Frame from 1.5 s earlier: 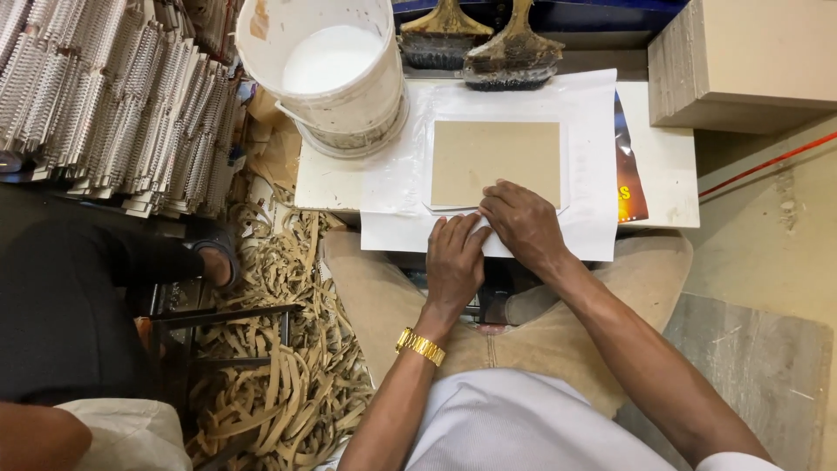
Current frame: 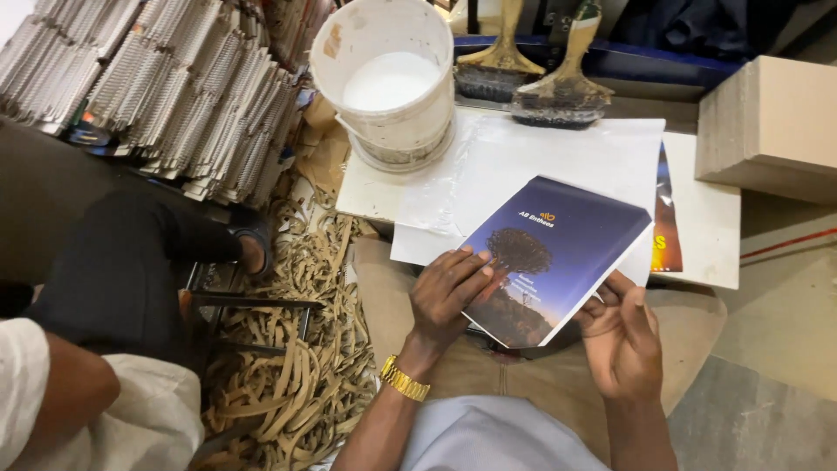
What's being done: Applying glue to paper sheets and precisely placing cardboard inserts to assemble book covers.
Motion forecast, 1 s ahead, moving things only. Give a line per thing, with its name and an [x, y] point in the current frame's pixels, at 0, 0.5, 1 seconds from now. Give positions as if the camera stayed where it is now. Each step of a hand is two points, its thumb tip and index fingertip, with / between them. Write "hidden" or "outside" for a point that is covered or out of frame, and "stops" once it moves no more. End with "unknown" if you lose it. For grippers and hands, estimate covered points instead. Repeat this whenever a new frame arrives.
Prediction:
blue printed book cover with cardboard insert: [552, 262] [6, 100] hidden
left hand: [496, 279]/[490, 270] [95, 137]/[38, 146] unknown
right hand: [635, 292]/[602, 266] [666, 292]/[646, 284] [698, 308]/[679, 304]

